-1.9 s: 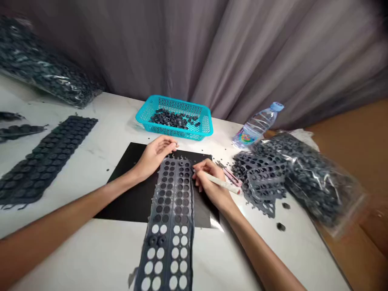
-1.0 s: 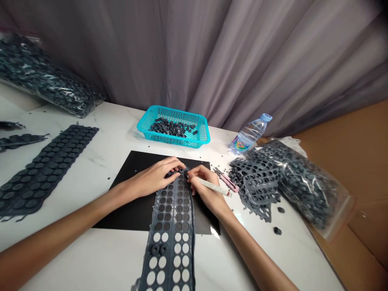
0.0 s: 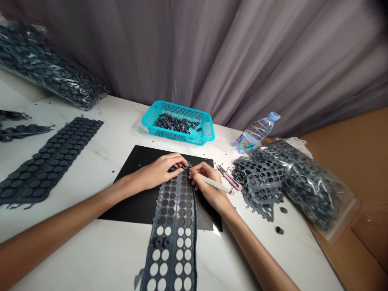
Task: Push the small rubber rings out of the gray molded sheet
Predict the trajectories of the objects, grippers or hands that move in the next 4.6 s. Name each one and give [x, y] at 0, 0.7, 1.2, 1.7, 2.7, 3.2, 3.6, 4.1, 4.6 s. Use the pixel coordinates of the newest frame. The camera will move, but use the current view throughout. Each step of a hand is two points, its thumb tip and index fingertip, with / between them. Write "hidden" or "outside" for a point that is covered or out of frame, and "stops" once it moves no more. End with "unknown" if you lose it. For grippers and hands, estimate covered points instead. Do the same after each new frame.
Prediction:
white craft knife: [213, 184] [212, 189] [219, 185] [221, 179] [198, 186] [203, 187] [204, 190] [196, 194] [206, 192]
left hand: [184, 169]/[189, 168] [188, 161]/[188, 162] [188, 166]/[191, 165] [186, 169]/[189, 166] [182, 170]/[186, 159] [188, 173]/[186, 170] [186, 168]/[187, 172] [187, 171]/[184, 172] [178, 157]/[178, 161]
right hand: [193, 170]/[192, 173] [192, 172]/[192, 176] [198, 168]/[197, 171] [206, 159]/[202, 164] [191, 170]/[191, 171] [190, 173]/[190, 168] [195, 173]/[193, 169] [192, 176]/[190, 173] [202, 171]/[204, 169]

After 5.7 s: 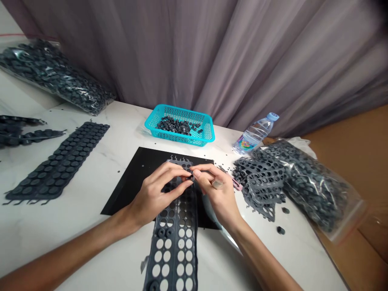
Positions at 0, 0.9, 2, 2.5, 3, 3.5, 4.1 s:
white craft knife: [216, 184] [217, 188] [221, 171] [215, 174] [198, 191] [197, 192] [201, 185]
right hand: [195, 172]/[193, 171] [196, 177]/[193, 169] [222, 168]/[225, 174] [213, 169]/[214, 169] [191, 189]/[190, 178] [191, 186]/[189, 181] [199, 176]/[194, 172]

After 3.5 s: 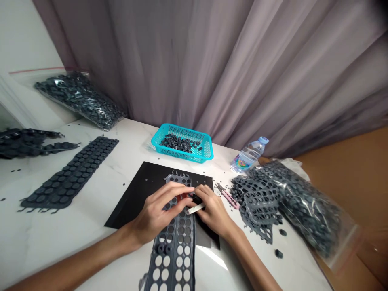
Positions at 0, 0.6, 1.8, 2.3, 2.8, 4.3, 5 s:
perforated gray rubber sheet: [175, 236] [175, 236] [175, 236] [175, 236] [175, 236] [177, 235] [187, 214]
white craft knife: [196, 209] [200, 201] [205, 221] [206, 215] hidden [190, 216] [205, 201]
left hand: [185, 200]/[192, 190] [188, 206]/[194, 194] [185, 198]/[189, 190] [186, 195]/[188, 193] [183, 192]/[186, 193] [184, 194]/[183, 188] [181, 186]/[186, 181]
right hand: [191, 202]/[189, 197] [198, 192]/[194, 188] [196, 196]/[193, 193] [197, 191]/[194, 194] unknown

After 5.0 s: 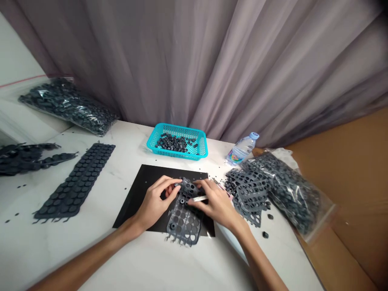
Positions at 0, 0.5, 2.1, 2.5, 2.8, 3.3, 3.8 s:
perforated gray rubber sheet: [185, 212] [238, 182] [251, 185] stops
white craft knife: [201, 198] [267, 193] [219, 191] [196, 202] [195, 196] [209, 192] [194, 202]
left hand: [177, 188]/[182, 183] [172, 178]/[172, 174] unknown
right hand: [192, 201]/[195, 188] [248, 186]/[252, 187] [222, 191]/[220, 185] [204, 194]/[201, 185] [195, 195]/[194, 178] [207, 192]/[207, 174] [193, 201]/[190, 183]

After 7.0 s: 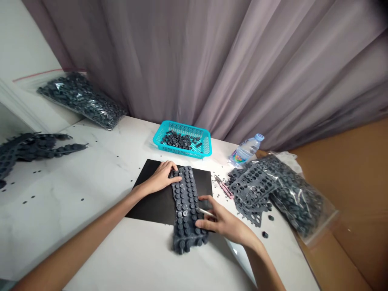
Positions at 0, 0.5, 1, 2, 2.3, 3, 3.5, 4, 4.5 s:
gray molded sheet of rubber rings: [186, 209] [182, 198] [178, 211] [182, 211] [182, 208] [181, 206] [180, 208] [180, 211] [179, 211]
white craft knife: [207, 213] [199, 214] [205, 224] [222, 199] [215, 186] [209, 191] [209, 190] [208, 191] [205, 195]
left hand: [181, 178]/[177, 172] [179, 164]/[178, 161] [184, 185]/[188, 171] [189, 181]/[192, 173] stops
right hand: [199, 222]/[198, 202] [193, 220]/[195, 197] [194, 221]/[192, 215] [207, 189]/[206, 188] [199, 179]/[199, 178] [197, 183]/[193, 182] [197, 181]/[194, 181] [197, 182]/[193, 183] [198, 184]/[189, 174]

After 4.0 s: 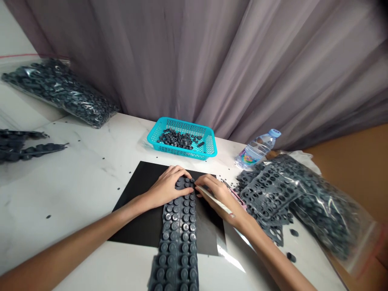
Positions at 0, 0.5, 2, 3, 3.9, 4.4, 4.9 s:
white craft knife: [215, 200] [210, 206] [219, 202] [219, 211] [218, 209] [221, 208] [219, 214]
right hand: [201, 189]/[195, 190] [202, 191]/[190, 178] [201, 191]/[198, 186] [202, 193]/[197, 187] [202, 192]/[197, 187] [203, 188]/[200, 184] [203, 194]/[200, 192]

